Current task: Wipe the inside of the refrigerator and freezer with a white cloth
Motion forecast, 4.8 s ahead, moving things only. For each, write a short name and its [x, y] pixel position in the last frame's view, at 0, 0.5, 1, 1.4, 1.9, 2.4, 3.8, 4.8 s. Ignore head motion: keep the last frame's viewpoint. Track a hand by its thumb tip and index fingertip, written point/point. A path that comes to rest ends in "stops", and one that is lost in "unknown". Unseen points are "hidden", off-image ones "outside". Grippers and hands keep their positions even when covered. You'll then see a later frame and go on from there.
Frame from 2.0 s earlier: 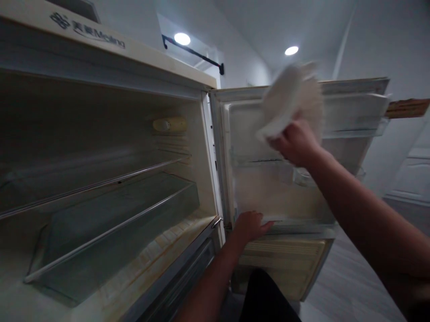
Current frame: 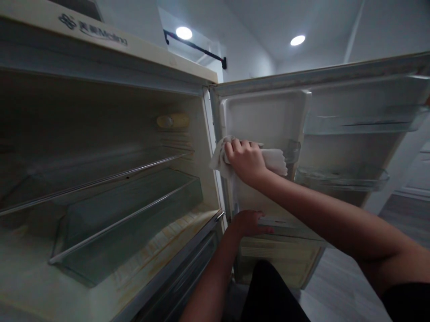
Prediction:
white cloth: [249, 158] [255, 156] [282, 120] [227, 126] [262, 137] [249, 151] [329, 107] [331, 113]
refrigerator door: [306, 157] [302, 154] [295, 153] [298, 155] [296, 157] [299, 158] [289, 160] [289, 160]
right hand: [232, 151]/[230, 149] [275, 154]/[269, 148] [279, 121]/[269, 127] [241, 141]/[228, 118] [270, 132]/[268, 122] [256, 149]/[251, 148] [331, 108]/[325, 107] [331, 117]/[343, 121]

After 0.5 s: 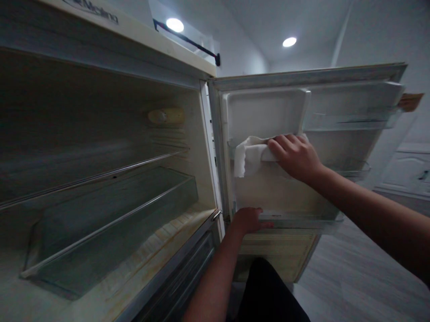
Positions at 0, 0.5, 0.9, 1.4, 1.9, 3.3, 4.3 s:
white cloth: [254, 154] [282, 118] [226, 122] [261, 135] [248, 148] [327, 106] [329, 111]
refrigerator door: [299, 152] [292, 151] [295, 153] [293, 156] [295, 156] [285, 158] [286, 158]
left hand: [276, 224]/[262, 213] [277, 222]/[262, 213] [275, 224]/[262, 215] [277, 224]/[261, 214] [275, 225]/[261, 212] [268, 232]/[259, 214] [269, 231]/[261, 214]
right hand: [275, 152]/[268, 146] [280, 118]/[269, 124] [240, 138]/[227, 114] [269, 129]/[267, 120] [255, 147]/[250, 146] [330, 106]/[323, 106] [330, 116]/[340, 120]

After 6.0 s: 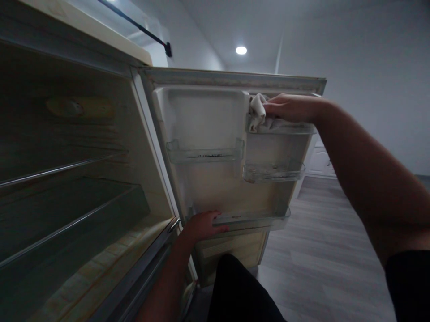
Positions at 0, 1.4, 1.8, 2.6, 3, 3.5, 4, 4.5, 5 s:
white cloth: [259, 112] [271, 104] [267, 101] [261, 125] [286, 125] [271, 120] [258, 141] [274, 146] [272, 147]
right hand: [256, 110]/[263, 121] [266, 133]/[273, 122] [263, 120]/[261, 117] [260, 144]/[262, 127] [273, 140]/[285, 132] [262, 137]/[265, 126] [263, 153]/[257, 151] [269, 143]/[272, 150] [271, 144]/[268, 143]

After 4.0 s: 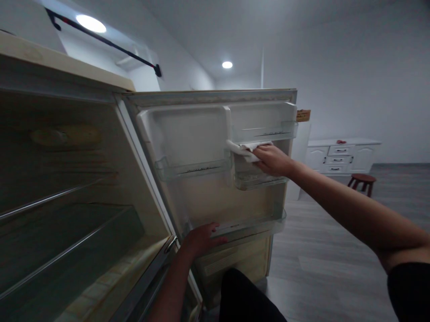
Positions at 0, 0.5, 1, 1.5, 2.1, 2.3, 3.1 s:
white cloth: [245, 150] [261, 154] [262, 153] [243, 161] [239, 171] [251, 165] [238, 184]
right hand: [251, 161]/[246, 160] [255, 151]/[260, 157] [260, 151]/[258, 150] [240, 162]/[236, 165] [234, 175]/[234, 175] [258, 169]/[255, 170] [242, 199]/[232, 189]

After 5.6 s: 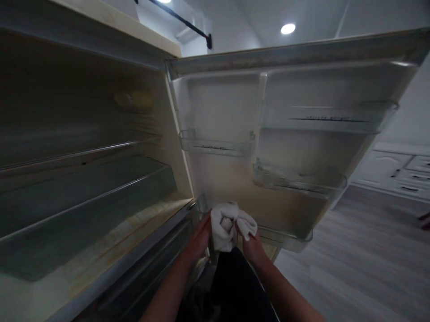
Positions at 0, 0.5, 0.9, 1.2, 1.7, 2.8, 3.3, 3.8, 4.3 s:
white cloth: [230, 224] [189, 239] [206, 252] [211, 281] [214, 290] [189, 268] [209, 223] [223, 191] [221, 173]
left hand: [213, 219]/[222, 213] [181, 235]/[179, 230] [207, 254]/[213, 246] [196, 250]/[192, 230] [203, 269]/[212, 264] [215, 313]/[221, 271] [229, 314]/[231, 268] [229, 233]/[221, 216] [228, 228]/[217, 215]

